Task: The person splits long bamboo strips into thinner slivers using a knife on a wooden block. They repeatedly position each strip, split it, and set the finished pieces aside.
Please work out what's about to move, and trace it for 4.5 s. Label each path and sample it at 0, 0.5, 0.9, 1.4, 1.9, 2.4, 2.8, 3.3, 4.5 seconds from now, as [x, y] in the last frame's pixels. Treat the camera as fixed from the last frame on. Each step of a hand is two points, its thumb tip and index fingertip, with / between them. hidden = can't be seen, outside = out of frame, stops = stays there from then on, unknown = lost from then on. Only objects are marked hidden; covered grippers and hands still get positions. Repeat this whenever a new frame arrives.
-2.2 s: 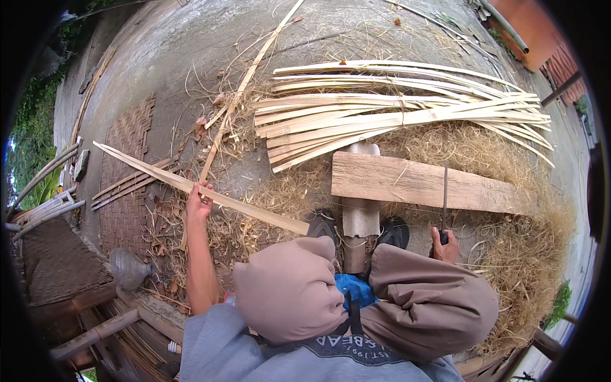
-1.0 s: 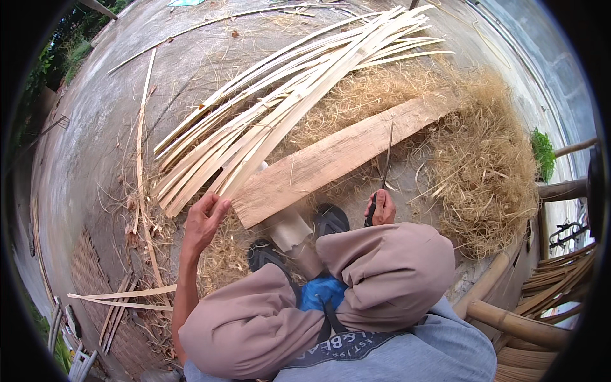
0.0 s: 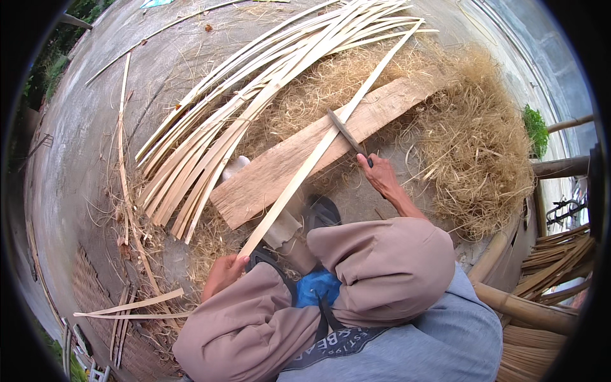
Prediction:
large knife with black handle: [349, 138] [361, 122] [374, 115] [387, 105] [363, 122] [378, 127] [286, 210] [288, 206] [297, 177]
long flat bamboo strip: [321, 149] [309, 168] [304, 176] [305, 183] [327, 135] [329, 134] [323, 142] [325, 142] [324, 129]
left hand: [245, 260]/[241, 274] [226, 289]/[230, 299] [220, 293]/[223, 303] [219, 294]/[222, 304] [254, 237]/[248, 224] [256, 234]/[253, 225] [258, 236]/[249, 241] [258, 233]/[252, 239] [335, 124]/[325, 125]
right hand: [353, 164]/[366, 172] [367, 144]/[380, 152] [373, 136]/[384, 146] [388, 115]/[398, 127] [369, 136]/[380, 151] [379, 142]/[387, 156] [312, 220]/[328, 213] [314, 218]/[330, 210] [315, 202]/[316, 216]

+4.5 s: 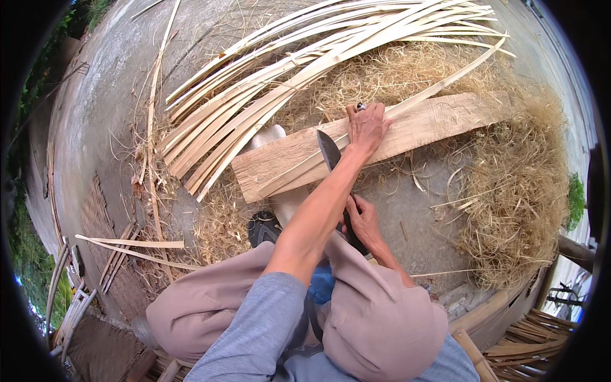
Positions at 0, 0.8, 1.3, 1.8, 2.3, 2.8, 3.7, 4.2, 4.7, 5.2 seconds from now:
large knife with black handle: [334, 164] [301, 181] [298, 190] [289, 202] [333, 154] [285, 193] [322, 154] [283, 200] [314, 150] [297, 178]
long flat bamboo strip: [378, 119] [375, 122] [374, 122] [371, 122] [363, 114] [362, 116] [354, 113] stops
left hand: [392, 119]/[381, 115] [394, 116]/[385, 117] [398, 118]/[391, 110] [392, 113]/[385, 111] [380, 104]/[372, 110] [377, 108]/[370, 117] [374, 103]/[368, 101] [373, 102]/[371, 111] [367, 104]/[373, 103] [366, 104]/[373, 102]
right hand: [345, 197]/[342, 211] [315, 221]/[316, 207] [330, 209]/[333, 216] [322, 221]/[321, 217] [345, 192]/[342, 206] [308, 214]/[311, 202] [336, 189]/[338, 207] [319, 212]/[322, 217] [329, 196]/[327, 204] [320, 215]/[319, 216]

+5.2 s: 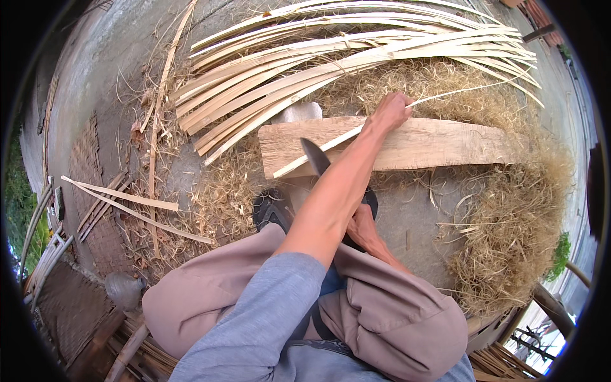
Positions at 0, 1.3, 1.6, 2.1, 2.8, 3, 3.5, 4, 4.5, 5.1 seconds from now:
large knife with black handle: [321, 163] [420, 175] [404, 154] [398, 157] [344, 192] [340, 187] [443, 165] [407, 161] [405, 162] [412, 148]
long flat bamboo strip: [390, 115] [397, 121] [401, 121] [416, 138] [417, 130] [417, 126] [417, 131] [411, 129] [400, 139] [399, 134]
left hand: [407, 109]/[412, 109] [326, 124]/[303, 127] [287, 173]/[291, 193] [310, 192]/[312, 207] [318, 187]/[311, 201] [313, 179]/[305, 196] [298, 190]/[295, 202] [293, 191]/[288, 202] [269, 204]/[261, 217] [281, 181]/[274, 198]
right hand: [337, 207]/[334, 207] [396, 204]/[407, 186] [403, 187]/[412, 185] [388, 185]/[398, 190] [366, 220]/[378, 211] [363, 214]/[376, 209] [425, 183]/[426, 191] [394, 193]/[402, 199] [403, 192]/[413, 198] [412, 174]/[421, 186]

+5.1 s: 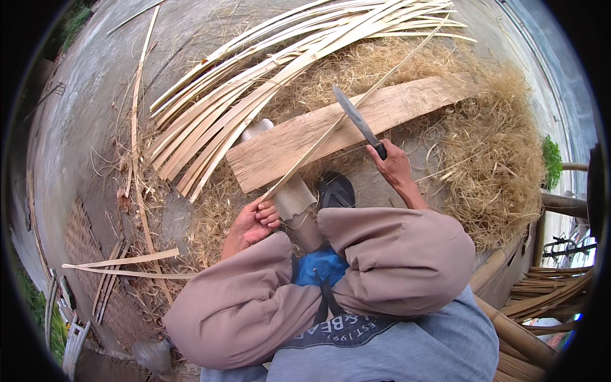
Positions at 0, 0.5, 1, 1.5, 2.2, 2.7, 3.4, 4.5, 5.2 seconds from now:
large knife with black handle: [361, 124] [307, 164] [388, 122] [389, 117] [358, 126] [352, 138] [368, 127] [400, 111] [393, 121]
long flat bamboo strip: [344, 117] [342, 111] [347, 113] [351, 114] [350, 118] [334, 138] [346, 123] [335, 143] [347, 113]
left hand: [260, 194]/[258, 210] [276, 190]/[277, 190] [273, 189]/[275, 187] [272, 191]/[271, 185] [272, 196]/[272, 193] [235, 237]/[237, 236] [263, 221]/[262, 235] [243, 239]/[245, 251] [249, 200]/[251, 214]
right hand: [370, 146]/[383, 153] [330, 185]/[344, 184] [379, 143]/[387, 154] [384, 139]/[393, 147] [368, 150]/[378, 157] [375, 150]/[389, 153] [366, 153]/[377, 161] [392, 139]/[403, 148] [389, 129]/[393, 141]

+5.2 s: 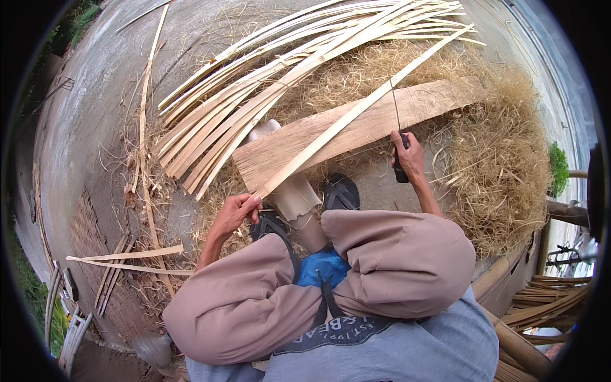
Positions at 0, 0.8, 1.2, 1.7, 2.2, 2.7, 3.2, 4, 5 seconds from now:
large knife with black handle: [398, 124] [320, 155] [326, 145] [282, 206] [299, 175] [298, 177] [282, 194] [303, 161] [312, 160]
left hand: [253, 201]/[254, 214] [363, 109]/[356, 108] [369, 103]/[363, 105] [370, 105]/[361, 105] [370, 106]/[358, 104] [369, 106]/[357, 106] [369, 106]/[357, 103] [366, 104]/[356, 103] [361, 103]/[352, 108]
right hand: [394, 132]/[397, 144] [335, 184]/[334, 193] [328, 192]/[326, 189] [313, 210]/[312, 199] [327, 193]/[332, 199] [322, 210]/[321, 207] [315, 220]/[314, 209] [320, 212]/[321, 194] [332, 193]/[330, 187]

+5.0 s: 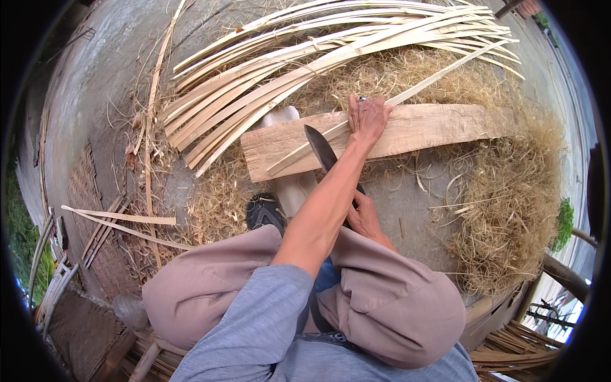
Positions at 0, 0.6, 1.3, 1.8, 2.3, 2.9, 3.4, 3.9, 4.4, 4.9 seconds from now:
large knife with black handle: [327, 159] [319, 163] [320, 160] [298, 178] [338, 214] [304, 157] [391, 136] [401, 145] [354, 153] [385, 149]
long flat bamboo strip: [372, 111] [372, 113] [369, 112] [370, 112] [371, 111] [373, 108] [369, 104] [357, 132] [392, 117] [385, 128]
left hand: [391, 109]/[380, 112] [393, 112]/[382, 113] [389, 104]/[381, 105] [386, 107]/[383, 104] [385, 115]/[380, 96] [345, 126]/[359, 103] [352, 126]/[352, 109] [236, 223]/[237, 207] [297, 183]/[294, 195] [275, 196]/[268, 214]
right hand: [340, 198]/[339, 191] [325, 198]/[328, 191] [329, 197]/[329, 198] [328, 207]/[327, 205] [352, 226]/[357, 224] [309, 200]/[308, 193] [364, 158]/[363, 162] [406, 177]/[423, 163] [359, 187]/[373, 189] [379, 181]/[391, 188]

